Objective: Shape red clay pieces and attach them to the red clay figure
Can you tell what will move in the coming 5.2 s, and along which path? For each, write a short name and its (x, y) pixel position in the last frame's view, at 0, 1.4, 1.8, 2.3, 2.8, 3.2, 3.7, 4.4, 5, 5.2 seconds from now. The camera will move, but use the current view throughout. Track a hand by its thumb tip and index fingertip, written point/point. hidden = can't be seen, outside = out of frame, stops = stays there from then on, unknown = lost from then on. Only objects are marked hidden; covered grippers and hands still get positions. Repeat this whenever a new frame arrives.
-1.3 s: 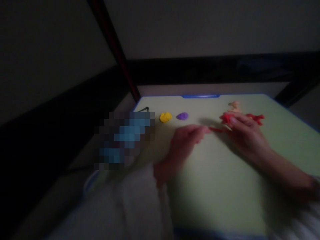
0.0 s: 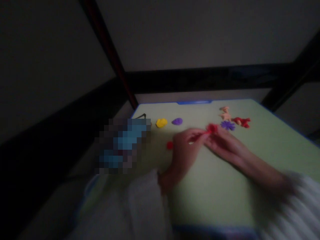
thin red clay stem: (200, 137) (202, 137) (205, 136) (205, 137) (206, 135) (208, 135) (213, 139) (213, 139) (212, 139) (211, 138)
left hand: (209, 135)/(208, 134) (206, 135)/(207, 135) (209, 136)/(209, 135) (209, 138)/(208, 135) (209, 137)/(211, 136) (209, 138)/(213, 137) (215, 141)/(218, 143) (214, 141)/(219, 143) (214, 140)/(218, 143) (213, 139)/(216, 140)
right hand: (216, 129)/(214, 127) (209, 134)/(208, 129) (212, 131)/(210, 127) (211, 131)/(210, 127) (212, 131)/(211, 128) (216, 127)/(212, 123) (218, 127)/(220, 127) (216, 126)/(217, 128) (217, 127)/(216, 127) (221, 123)/(218, 121)

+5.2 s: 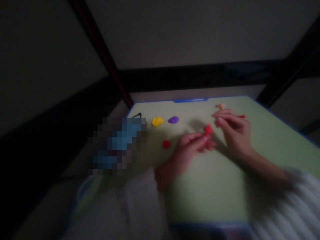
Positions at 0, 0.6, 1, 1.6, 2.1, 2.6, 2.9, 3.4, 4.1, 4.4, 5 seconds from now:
right hand: (216, 121)/(213, 118) (215, 127)/(210, 123) (215, 129)/(211, 127) (215, 128)/(213, 127) (215, 129)/(214, 128) (218, 124)/(213, 122) (216, 126)/(212, 127) (219, 125)/(213, 125) (219, 124)/(214, 125) (212, 126)/(212, 127) (212, 125)/(209, 126)

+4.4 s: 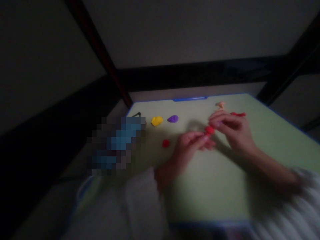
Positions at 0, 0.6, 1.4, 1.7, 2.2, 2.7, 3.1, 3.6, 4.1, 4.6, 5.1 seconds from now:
red clay flower bud: (210, 130) (207, 127) (209, 122) (204, 121) (206, 120) (236, 118) (240, 121) (241, 121) (241, 121) (243, 119) (243, 119)
thin red clay stem: (206, 135) (204, 132) (205, 130) (202, 128) (203, 129) (245, 124) (249, 127) stops
left hand: (208, 137)/(211, 137) (205, 135)/(209, 134) (206, 136)/(210, 137) (203, 133)/(207, 134) (202, 134)/(205, 135) (202, 137)/(204, 137) (203, 138)/(204, 138) stops
right hand: (212, 124)/(212, 125) (212, 123)/(208, 125) (214, 120)/(210, 120) (205, 132)/(203, 129) (203, 128)/(203, 130) (237, 125)/(236, 127) (244, 126)/(245, 129) (247, 128)/(247, 130) (247, 128)/(247, 129) (244, 124)/(247, 128) (243, 124)/(247, 128)

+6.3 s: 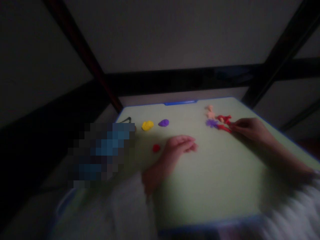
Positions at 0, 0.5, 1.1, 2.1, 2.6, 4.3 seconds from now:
red clay flower bud: (222, 127) (223, 125) (228, 124) (227, 124) (226, 122) (222, 124)
thin red clay stem: (229, 130) (229, 128) (235, 127) (234, 128) hidden (228, 129)
red clay lump: (156, 148) (156, 148) (156, 148) (156, 148) hidden (180, 148)
left hand: (193, 143)/(195, 142) (193, 143)/(195, 142) (193, 143)/(195, 142) (193, 144)/(195, 143) (172, 146)/(169, 145) (174, 144)/(179, 150)
right hand: (230, 127)/(232, 129) (227, 130)/(229, 131) (231, 128)/(234, 130) (232, 127)/(237, 129) (223, 122)/(226, 128) (174, 153)/(178, 151)

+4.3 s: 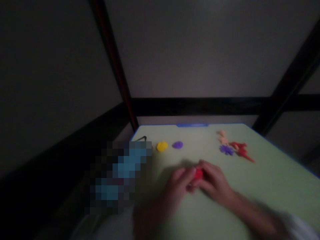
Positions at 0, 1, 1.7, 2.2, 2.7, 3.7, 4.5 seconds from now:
red clay lump: (198, 175) (198, 178) (199, 174) (197, 173) (195, 169) (191, 167) (192, 167)
left hand: (192, 170)/(195, 176) (194, 171)/(194, 185) (191, 169)/(194, 181) unknown
right hand: (193, 180)/(196, 179) (196, 169)/(197, 187) (199, 161)/(197, 186) (195, 164)/(198, 184) (194, 161)/(199, 177) (195, 169)/(189, 167) (197, 159)/(199, 166)

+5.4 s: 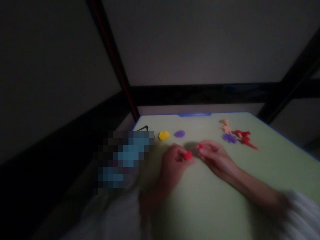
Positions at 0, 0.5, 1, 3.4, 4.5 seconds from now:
left hand: (194, 159)/(187, 157) (190, 150)/(196, 159) (191, 159)/(191, 155) (182, 141)/(199, 142) (167, 142)/(191, 139)
right hand: (200, 150)/(200, 145) (203, 142)/(204, 153) (200, 151)/(202, 145) (180, 194)/(173, 152) (191, 214)/(171, 170)

